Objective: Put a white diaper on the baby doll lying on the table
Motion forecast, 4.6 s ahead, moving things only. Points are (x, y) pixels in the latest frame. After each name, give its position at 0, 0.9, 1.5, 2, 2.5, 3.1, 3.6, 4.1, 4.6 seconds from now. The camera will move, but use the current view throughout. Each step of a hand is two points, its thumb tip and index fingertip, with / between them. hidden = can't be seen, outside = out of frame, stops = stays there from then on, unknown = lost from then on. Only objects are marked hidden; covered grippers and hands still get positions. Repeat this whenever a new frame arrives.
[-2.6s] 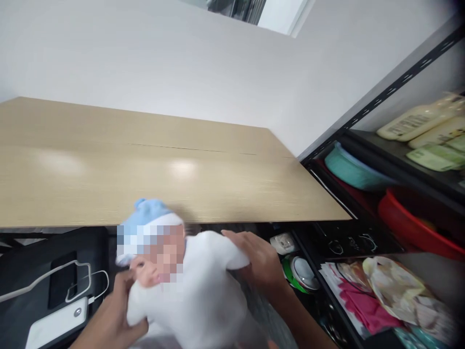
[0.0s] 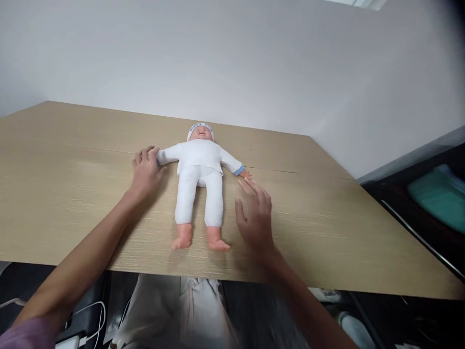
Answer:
white disposable diaper: (203, 310) (198, 313) outside outside outside outside (192, 332) (193, 317) (193, 315)
right hand: (239, 202)/(239, 184) (206, 289)/(208, 289) outside (201, 329)/(204, 306) (228, 278)/(223, 265) (234, 278)/(230, 257) (182, 276)/(187, 245) stops

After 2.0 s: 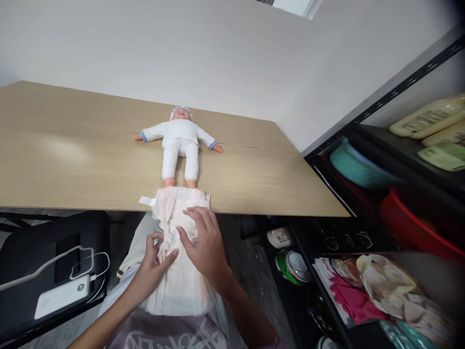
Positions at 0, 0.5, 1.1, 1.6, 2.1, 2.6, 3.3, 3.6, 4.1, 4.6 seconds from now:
baby doll in white outfit: (181, 137) (181, 137) (181, 137) (181, 137) (181, 137) (181, 137) (181, 132) (182, 122) (189, 125) (183, 124)
white disposable diaper: (180, 250) (178, 252) (179, 254) (178, 241) (179, 235) (178, 236) (179, 214) (184, 211) (183, 192) (181, 170)
left hand: (177, 246)/(164, 239) (173, 249)/(159, 241) (173, 250)/(160, 242) (163, 231)/(166, 223) (168, 180)/(201, 175) (165, 184)/(194, 179) (198, 159)/(207, 157) (194, 137)/(208, 130) (195, 131)/(203, 127) (191, 146)/(200, 139)
right hand: (182, 225)/(183, 212) (202, 210)/(198, 203) (203, 202)/(201, 193) (170, 212)/(173, 194) (168, 212)/(172, 193) (169, 212)/(171, 193) (167, 199)/(171, 180) (168, 176)/(172, 163) unknown

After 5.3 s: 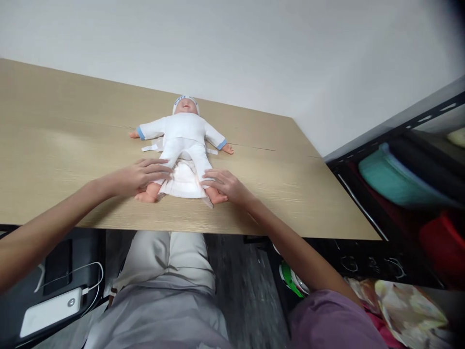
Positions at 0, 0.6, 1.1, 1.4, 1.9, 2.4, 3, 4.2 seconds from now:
white disposable diaper: (185, 180) (183, 181) (184, 146) (184, 151) (190, 156) (186, 158) (186, 158) (177, 157)
left hand: (147, 185)/(172, 179) (172, 192)/(174, 183) (180, 125)/(176, 130) (175, 124)/(173, 139) (192, 126)/(192, 124) (207, 157)/(207, 145) (203, 158)/(208, 131) (157, 141)/(146, 147)
right hand: (211, 185)/(200, 186) (200, 196)/(195, 181) (203, 130)/(205, 140) (199, 132)/(201, 143) (213, 156)/(216, 155) (209, 156)/(218, 164) (196, 136)/(199, 144) (163, 146)/(164, 130)

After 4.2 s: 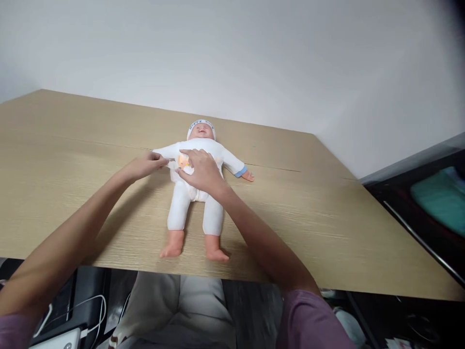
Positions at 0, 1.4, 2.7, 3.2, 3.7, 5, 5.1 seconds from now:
baby doll in white outfit: (198, 163) (200, 162) (200, 161) (200, 161) (200, 161) outside outside
white disposable diaper: (192, 180) (199, 180) (200, 179) (198, 178) (200, 178) outside outside
left hand: (172, 164)/(160, 170) (191, 202)/(185, 198) (194, 193)/(182, 182) (193, 184)/(192, 182) (165, 170)/(161, 166) unknown
right hand: (177, 169)/(179, 153) (208, 215)/(208, 210) (205, 193)/(212, 195) (208, 190)/(211, 193) (229, 182)/(229, 182) (244, 336)/(224, 303) (216, 332)/(207, 298)

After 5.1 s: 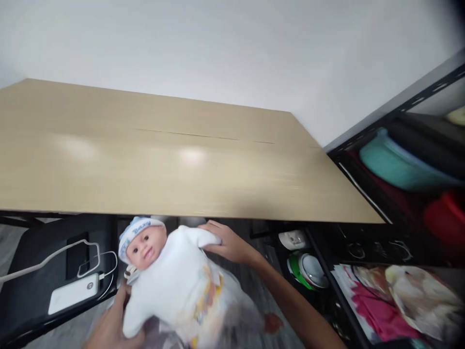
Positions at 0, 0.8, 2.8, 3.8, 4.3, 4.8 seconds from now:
baby doll in white outfit: (190, 289) (183, 279) (163, 281) stops
white disposable diaper: (218, 305) (207, 284) (186, 221) (191, 222) hidden hidden
left hand: (143, 320)/(141, 301) (199, 276)/(197, 272) (213, 314)/(213, 287) (215, 319)/(213, 287) (218, 315)/(212, 288) (216, 328)/(214, 293)
right hand: (200, 249)/(195, 232) (207, 243)/(209, 249) (197, 234)/(201, 230) (202, 212)/(203, 207) unknown

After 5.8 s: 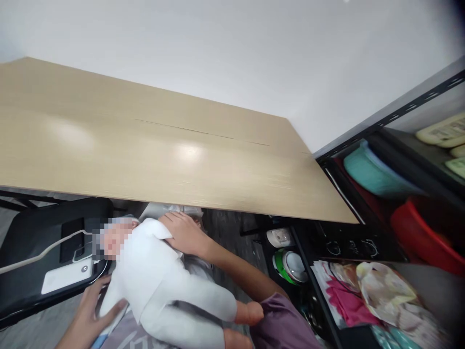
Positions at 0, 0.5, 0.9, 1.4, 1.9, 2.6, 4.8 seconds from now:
baby doll in white outfit: (154, 276) (193, 277) (201, 221) (193, 180) (190, 151) (192, 126) (195, 114)
white disposable diaper: (185, 212) (185, 212) (185, 212) (185, 212) (185, 212) (185, 212) (199, 262)
left hand: (123, 289)/(114, 277) (137, 266)/(131, 241) (162, 206)/(161, 187) (163, 169)/(156, 159) (168, 144)/(161, 136) (171, 121)/(166, 114) (189, 286)/(186, 267)
right hand: (162, 233)/(160, 229) (222, 232)/(216, 212) (236, 207)/(237, 195) (223, 178)/(225, 172) (216, 152)/(221, 149) (213, 130)/(219, 128) (209, 266)/(205, 244)

